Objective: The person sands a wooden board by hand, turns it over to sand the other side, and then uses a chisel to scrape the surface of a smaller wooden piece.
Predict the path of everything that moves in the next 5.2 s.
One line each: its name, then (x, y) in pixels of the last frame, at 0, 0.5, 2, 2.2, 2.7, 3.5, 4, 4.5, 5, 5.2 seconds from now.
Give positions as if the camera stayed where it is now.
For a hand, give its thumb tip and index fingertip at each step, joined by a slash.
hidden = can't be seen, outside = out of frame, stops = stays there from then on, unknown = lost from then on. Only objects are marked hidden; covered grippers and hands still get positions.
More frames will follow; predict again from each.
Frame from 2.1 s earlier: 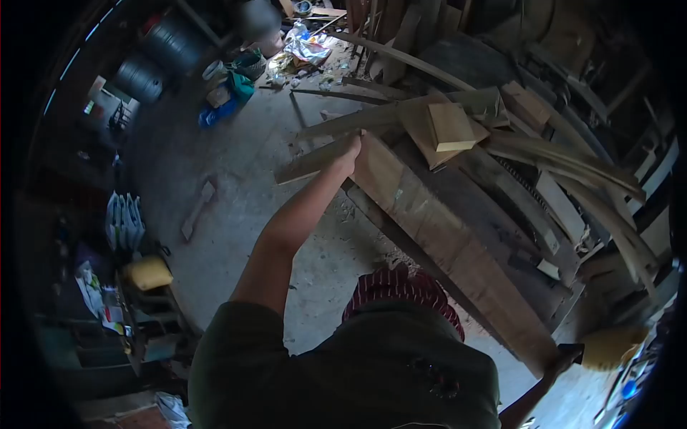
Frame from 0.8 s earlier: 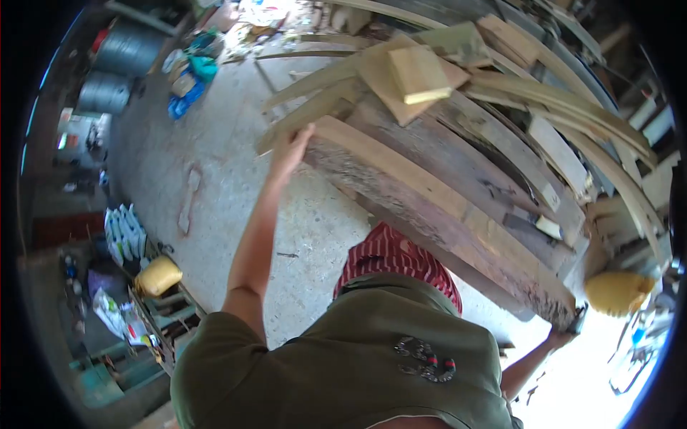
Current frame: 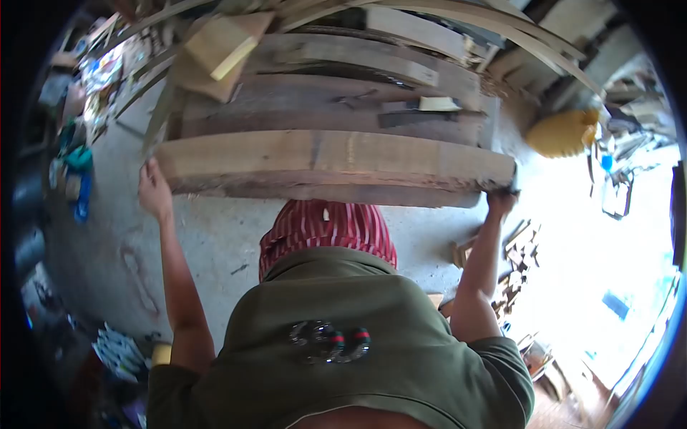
long wooden board: (335, 163) (329, 158) (295, 152) (292, 155) (285, 151) (275, 155) (278, 157) (277, 156) (287, 148) (289, 147)
dark sandpaper sheet: (513, 180) (508, 157) (297, 178) (218, 161) (194, 160) (162, 148) (183, 160) (183, 160) (150, 168) (180, 172)
left hand: (153, 159)/(150, 161) (161, 163)/(151, 161) (165, 163)/(154, 160) (164, 167)/(153, 162) (156, 179)/(160, 173) (154, 188)/(160, 172) (154, 189)/(160, 174) (155, 188)/(159, 172) (160, 187)/(165, 171) (160, 187)/(168, 172)
right hand: (520, 185)/(509, 171) (492, 172)/(502, 152) (319, 180)/(277, 183) (257, 166)/(216, 169) (227, 162)/(190, 167) (182, 160)/(159, 155) (212, 168)/(173, 166) (212, 167)/(174, 165) (170, 181)/(144, 172) (196, 186)/(169, 174)

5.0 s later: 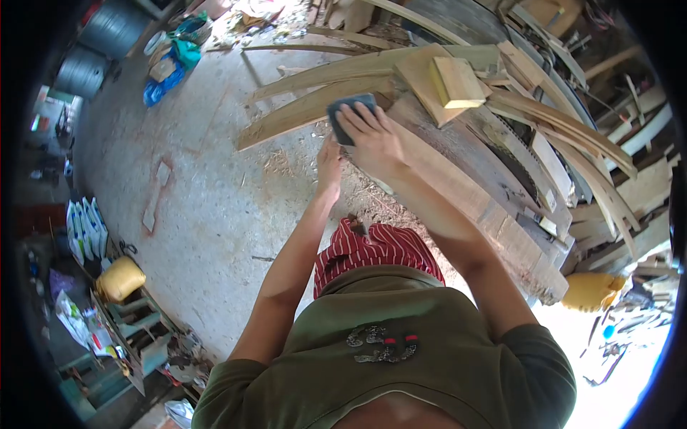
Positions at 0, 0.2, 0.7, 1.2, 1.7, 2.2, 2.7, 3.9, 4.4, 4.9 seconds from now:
long wooden board: (456, 195) (456, 196) (463, 206) (478, 217) (495, 232) (503, 238) (510, 243) (504, 245) (488, 228) (498, 213)
dark sandpaper sheet: (350, 116) (382, 145) (437, 174) (453, 181) (498, 228) (518, 240) (539, 259) (568, 288) (569, 292) (579, 287)
left hand: (335, 138)/(340, 129) (332, 138)/(342, 133) (330, 135)/(334, 132) (374, 134)/(366, 111) (469, 171)/(472, 157) (502, 200)/(499, 191) (506, 202)/(496, 198) (505, 202)/(495, 198) (348, 93)/(333, 100) (317, 85)/(328, 87)
right hand: (356, 143)/(343, 113) (384, 168)/(373, 138) (428, 191)/(431, 162) (436, 193)/(441, 167) (483, 245)/(497, 216) (509, 256)/(521, 232) (530, 274)/(540, 253) (556, 297)/(564, 287) (573, 290)/(561, 285) (582, 295)/(579, 284)

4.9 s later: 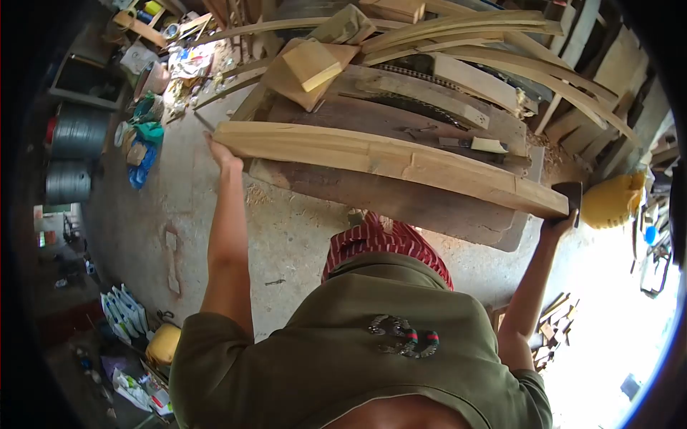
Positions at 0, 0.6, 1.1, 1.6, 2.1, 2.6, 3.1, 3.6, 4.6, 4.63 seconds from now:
long wooden board: (392, 158) (395, 165) (390, 158) (365, 152) (352, 146) (351, 151) (371, 154) (389, 156) (423, 164) (424, 165)
dark sandpaper sheet: (569, 201) (531, 178) (495, 158) (422, 144) (289, 129) (269, 136) (311, 124) (481, 159) (578, 207) (577, 206)
right hand: (576, 209)/(568, 196) (522, 200)/(529, 174) (495, 185)/(502, 162) (428, 173)/(424, 143) (296, 156)/(287, 119) (276, 159)/(261, 128) (311, 149)/(300, 121) (463, 177)/(470, 153) (575, 203)/(564, 203) (575, 203)/(563, 201)

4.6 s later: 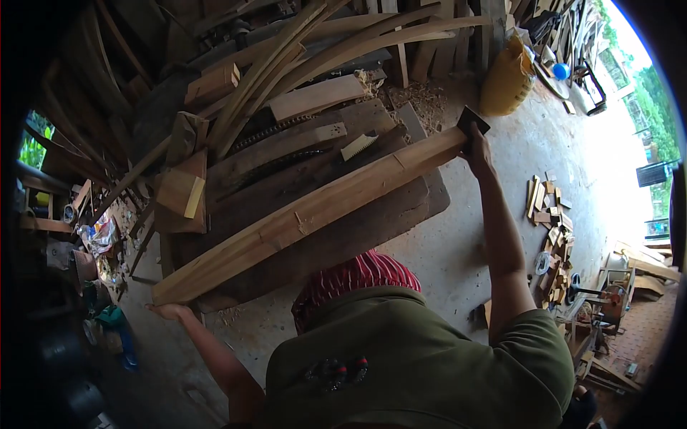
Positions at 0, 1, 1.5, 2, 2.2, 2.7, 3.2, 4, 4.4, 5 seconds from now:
long wooden board: (313, 211) (329, 214) (337, 211) (346, 210) (311, 222) (329, 218) (340, 210) (331, 215) (314, 231) (293, 238)
dark sandpaper sheet: (472, 123) (457, 135) (459, 150) (462, 153) (453, 140) (461, 154) (463, 156) (474, 174) (441, 154) (297, 224)
left hand: (146, 307)/(154, 288) (162, 267)/(167, 281) (332, 210)/(325, 182) (416, 195)/(404, 154) (418, 194)/(406, 154) (413, 193)/(403, 152) (410, 192)/(398, 149) (412, 188)/(398, 152) (305, 204)/(291, 187) (201, 270)/(184, 262)
right hand: (468, 123)/(457, 130) (459, 135)/(454, 146) (458, 150)/(451, 156) (463, 152)/(455, 154) (461, 146)/(449, 146) (461, 154)/(450, 161) (464, 150)/(452, 156) (479, 177)/(471, 179) (427, 178)/(424, 154) (316, 237)/(296, 220)

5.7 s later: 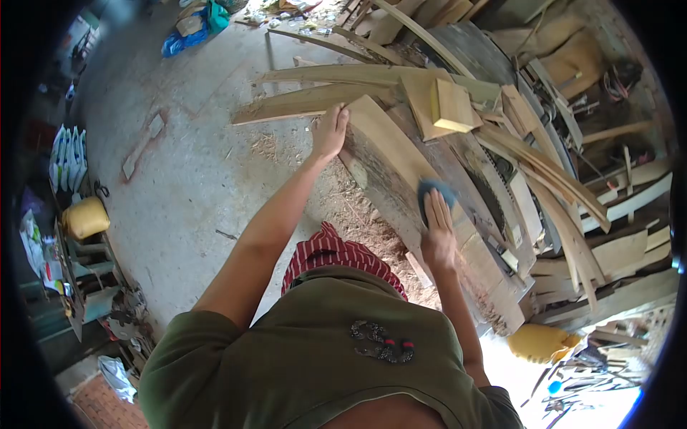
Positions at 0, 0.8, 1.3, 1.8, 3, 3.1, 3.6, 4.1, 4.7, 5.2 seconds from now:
long wooden board: (435, 209) (423, 193) (434, 206) (438, 218) (474, 262) (474, 264) (476, 267) (476, 261) (444, 232) (470, 221)
dark sandpaper sheet: (436, 199) (383, 135) (382, 140) (434, 196) (503, 297) (517, 317) (517, 311) (519, 331) (522, 324) (537, 331)
left hand: (345, 111)/(342, 104) (337, 115)/(340, 113) (338, 114)/(341, 111) (337, 115)/(340, 110) (488, 246)/(487, 240) (488, 244)/(487, 239) (488, 244)/(487, 240) (487, 240)/(487, 235) (361, 83)/(341, 88) (351, 54)/(366, 73)
right hand: (427, 221)/(428, 193) (379, 164)/(373, 133) (371, 162)/(370, 134) (420, 211)/(431, 183) (489, 302)/(506, 290) (500, 314)/(518, 306) (503, 311)/(519, 305) (520, 329)/(519, 325) (525, 323)/(513, 320) (534, 337)/(535, 325)

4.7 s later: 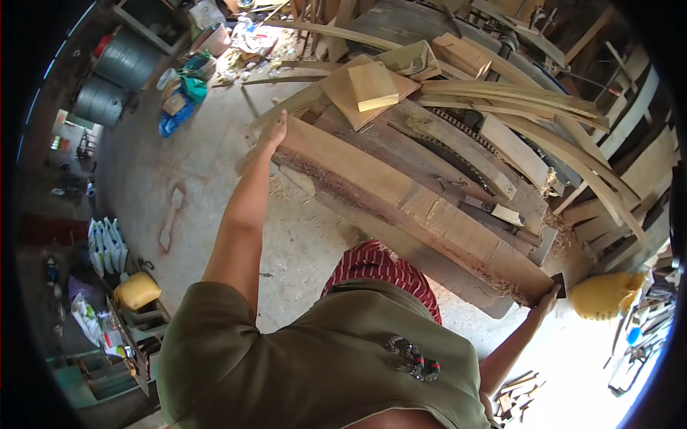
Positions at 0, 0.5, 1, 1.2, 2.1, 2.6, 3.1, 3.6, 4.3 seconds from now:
long wooden board: (413, 209) (421, 187) (423, 206) (421, 200) (412, 181) (383, 166) (369, 165) (370, 166) (372, 160)
dark sandpaper sheet: (558, 285) (575, 289) (582, 304) (556, 268) (485, 212) (335, 131) (290, 118) (285, 111) (283, 112)
left hand: (284, 107)/(279, 117) (256, 92)/(283, 97) (253, 100)/(279, 103) (252, 97)/(281, 98) (259, 97)/(285, 100) (258, 104)/(289, 106) (260, 112)/(285, 107) (266, 110)/(283, 108) (269, 108)/(288, 108)
right hand: (560, 283)/(548, 283) (572, 298)/(572, 282) (570, 301)/(575, 296) (536, 285)/(550, 267) (476, 233)/(476, 207) (342, 157)/(330, 129) (299, 139)/(287, 118) (295, 133)/(282, 110) (293, 136)/(279, 112)

